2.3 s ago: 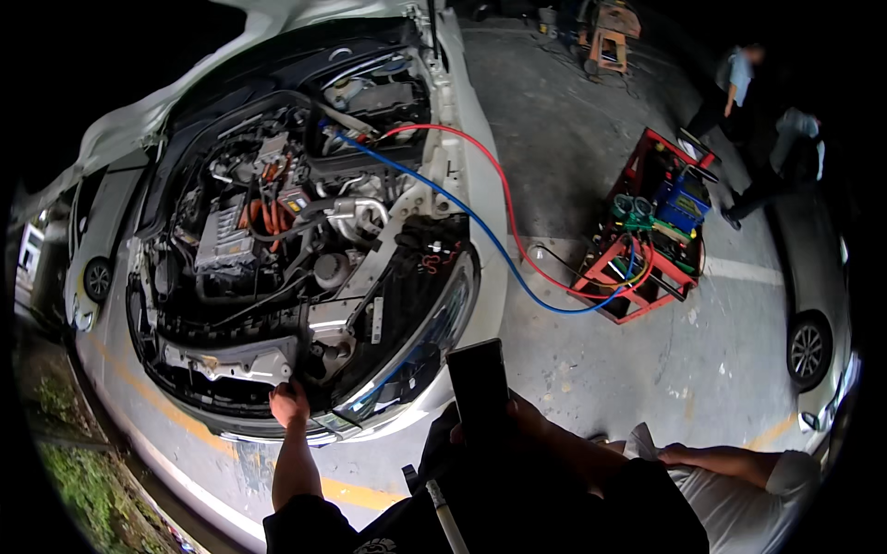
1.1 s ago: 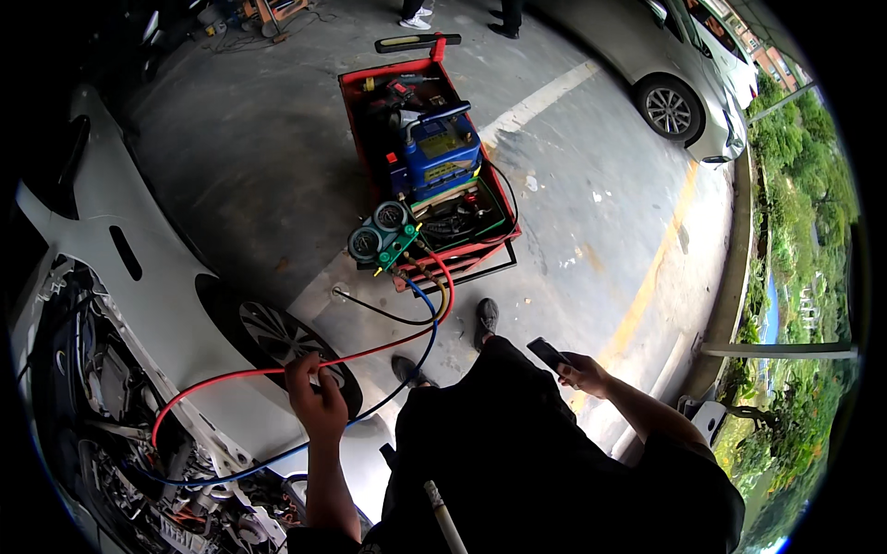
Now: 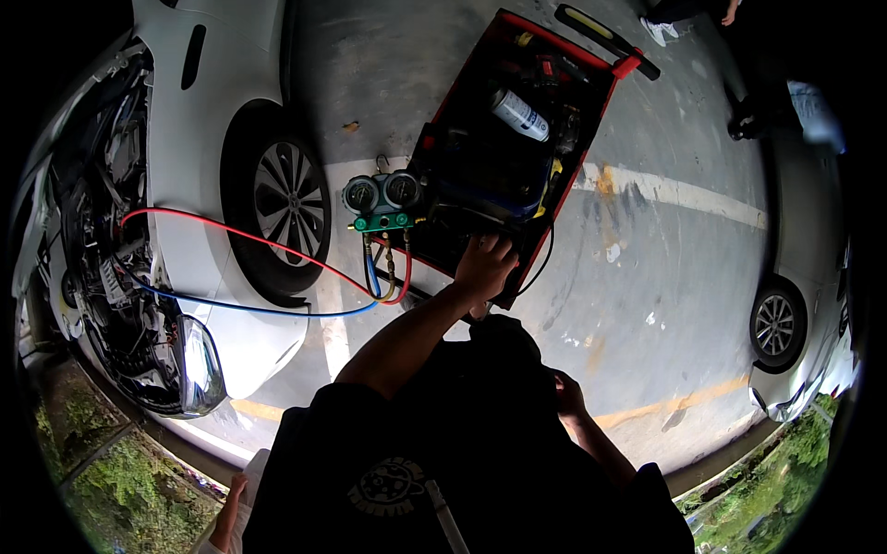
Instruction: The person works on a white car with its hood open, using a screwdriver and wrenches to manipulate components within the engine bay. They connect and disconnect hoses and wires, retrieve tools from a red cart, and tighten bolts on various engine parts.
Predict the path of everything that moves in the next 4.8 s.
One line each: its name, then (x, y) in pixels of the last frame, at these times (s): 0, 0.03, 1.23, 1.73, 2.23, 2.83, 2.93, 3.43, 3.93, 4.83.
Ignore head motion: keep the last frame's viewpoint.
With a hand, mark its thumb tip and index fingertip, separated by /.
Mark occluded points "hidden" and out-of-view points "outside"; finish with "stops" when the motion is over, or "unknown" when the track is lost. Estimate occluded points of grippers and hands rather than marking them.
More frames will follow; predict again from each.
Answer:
black screwdriver with red cap: hidden hidden (351, 389) (324, 454) (296, 489) (233, 486) (225, 482) (190, 459) (143, 409) (148, 399)
small green-handled pick tool: hidden hidden hidden (361, 471) (272, 545) outside outside (148, 523) (100, 469) (76, 427)
white cigarette: (446, 518) (446, 518) (446, 518) (446, 518) (446, 518) (446, 518) outside (155, 522) (106, 461) (84, 420)
left hand: (510, 268)/(510, 258) (510, 271)/(511, 260) (351, 415)/(354, 410) (338, 469)/(335, 459) (306, 504)/(302, 500) outside outside (162, 545)/(145, 528) (112, 493)/(100, 475) (76, 435)/(70, 432)
right hand: (539, 392)/(542, 371) (538, 388)/(540, 369) (465, 217)/(473, 208) (362, 468)/(351, 468) (306, 499)/(306, 493) (230, 487)/(235, 486) (224, 484)/(229, 483) (190, 461)/(194, 460) (142, 411)/(145, 411) (145, 394)/(147, 393)

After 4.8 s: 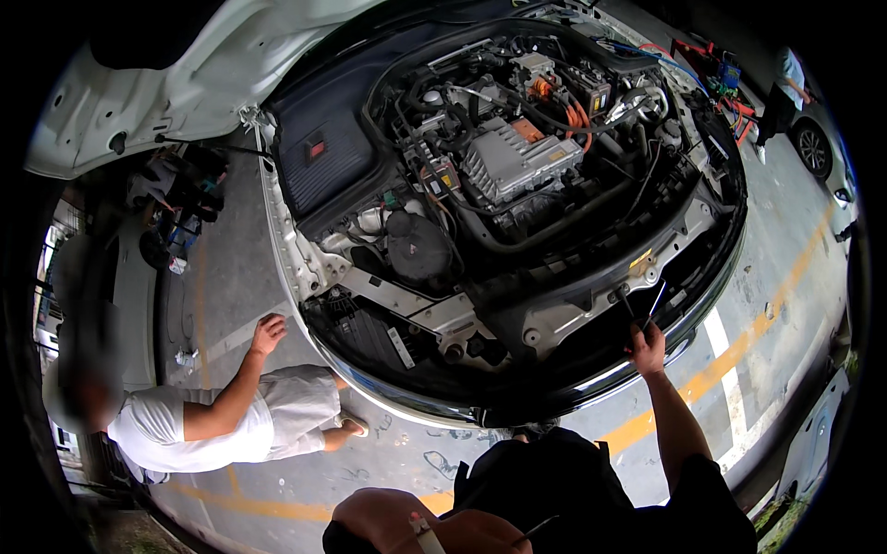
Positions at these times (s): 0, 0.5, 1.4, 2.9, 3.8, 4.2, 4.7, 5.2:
black screwdriver with red cap: (647, 325) (651, 327) (525, 379) (598, 364) (584, 365) (655, 275) (671, 259) (673, 257)
small green-handled pick tool: (535, 530) (375, 368) (345, 181) hidden hidden hidden hidden hidden
white cigarette: (425, 533) (595, 311) stops
left hand: outside (391, 389)/(395, 363) (341, 184)/(346, 177) (358, 191)/(359, 186) (362, 184)/(359, 178) (491, 161)/(486, 155) (472, 110)/(448, 114) (462, 115)/(444, 115)
right hand: (633, 325)/(630, 328) (639, 323)/(635, 327) (521, 373)/(527, 372) (590, 361)/(591, 360) (573, 375)/(573, 359) (653, 287)/(647, 276) (664, 266)/(662, 262) (667, 258)/(667, 255)

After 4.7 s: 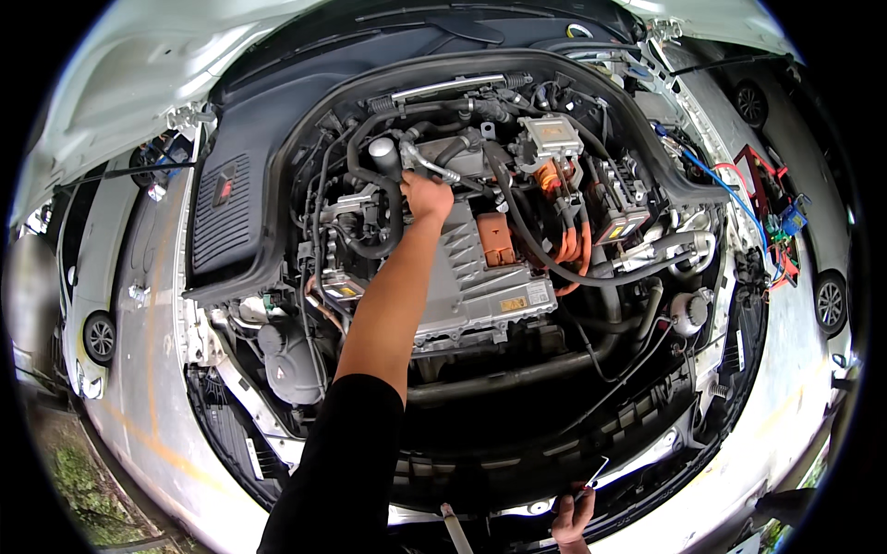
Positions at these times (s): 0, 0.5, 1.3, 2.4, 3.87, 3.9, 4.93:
black screwdriver with red cap: (583, 492) (583, 496) (590, 257) (433, 164) (398, 157) (411, 156) (427, 152)
left hand: (439, 181)/(407, 175) (426, 180)/(404, 171) (421, 188)/(440, 180) (423, 182)/(417, 185) (428, 164)/(432, 158) (444, 164)/(447, 158) (440, 162)/(429, 162)
right hand: (568, 498)/(571, 488) (574, 496)/(581, 487) (586, 279)/(582, 245) (438, 173)/(439, 157) (399, 165)/(397, 155) (413, 165)/(412, 155) (425, 162)/(427, 151)

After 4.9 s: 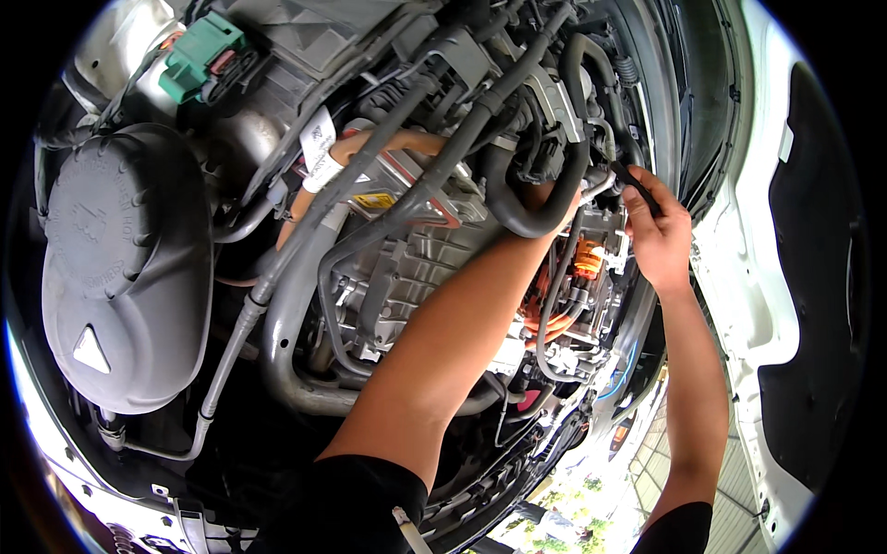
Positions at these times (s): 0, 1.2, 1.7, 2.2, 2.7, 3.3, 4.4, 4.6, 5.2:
black screwdriver with red cap: (636, 187) (653, 117) (650, 140) (639, 136) (632, 127) (621, 115) (624, 116) (644, 135) (552, 493)
left hand: (574, 159)/(566, 141) (524, 133)/(527, 132) (526, 120)/(527, 132) (527, 124)/(534, 132) (530, 130)/(532, 137) (529, 130)/(535, 139) (530, 133)/(538, 140) (531, 142)/(532, 145) (530, 181)/(540, 152)
right hand: (626, 191)/(625, 174) (639, 99)/(633, 97) (643, 132)/(635, 127) (631, 133)/(623, 128) (625, 127)/(614, 121) (616, 116)/(603, 119) (619, 118)/(608, 122) (640, 135)/(626, 124) (544, 506)/(557, 485)

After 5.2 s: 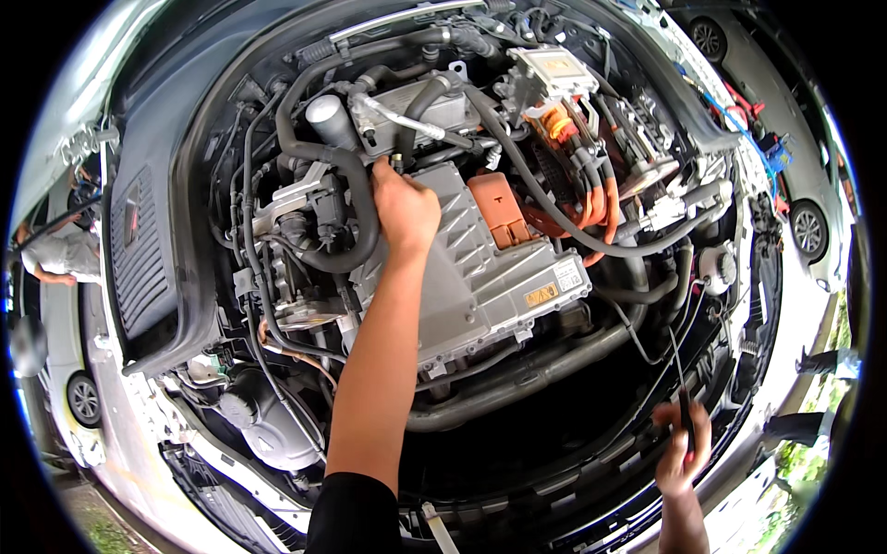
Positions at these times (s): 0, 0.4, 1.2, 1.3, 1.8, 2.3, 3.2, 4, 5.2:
black screwdriver with red cap: (686, 413) (655, 502) hidden hidden hidden hidden hidden hidden hidden
small black wiring connector: (396, 162) (385, 183) (370, 179) (368, 179) (359, 176) (379, 172) (391, 165) (397, 179) hidden
left hand: (400, 177)/(380, 156) (387, 196)/(377, 175) (369, 167)/(368, 170) (363, 159)/(370, 169) (350, 135)/(375, 149) (386, 154)/(383, 155) (389, 140)/(387, 150) (402, 160)/(399, 158) (434, 277)/(423, 274)
right hand: (680, 434)/(691, 398) (643, 502)/(656, 490) (650, 498)/(667, 480) (650, 498)/(667, 480) (651, 502)/(668, 482) (646, 509)/(664, 488) (648, 505)/(664, 485) (650, 491)/(665, 472) (653, 486)/(668, 465)

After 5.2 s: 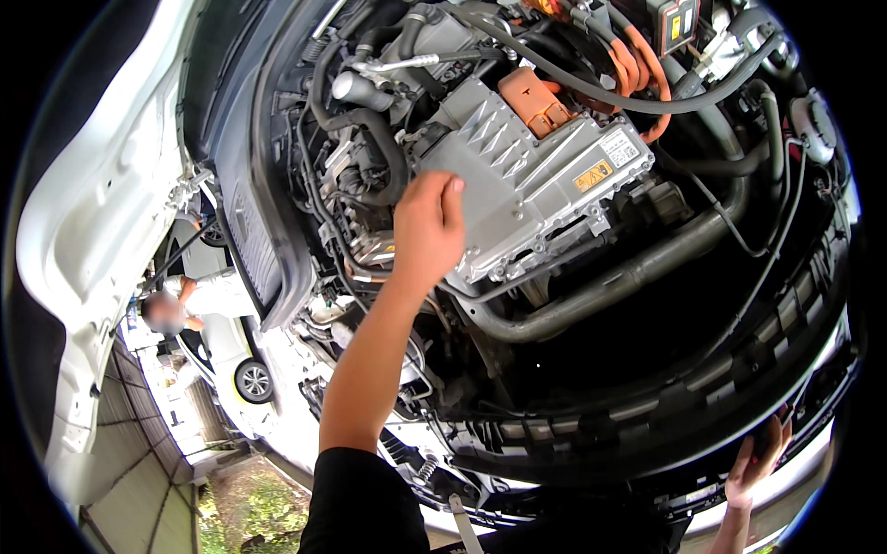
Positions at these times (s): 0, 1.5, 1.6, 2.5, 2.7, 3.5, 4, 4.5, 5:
white cigarette: (464, 525) (464, 525) outside hidden hidden hidden hidden hidden hidden
right hand: (759, 440)/(779, 413) (745, 491)/(764, 465) (742, 509)/(763, 486) unknown

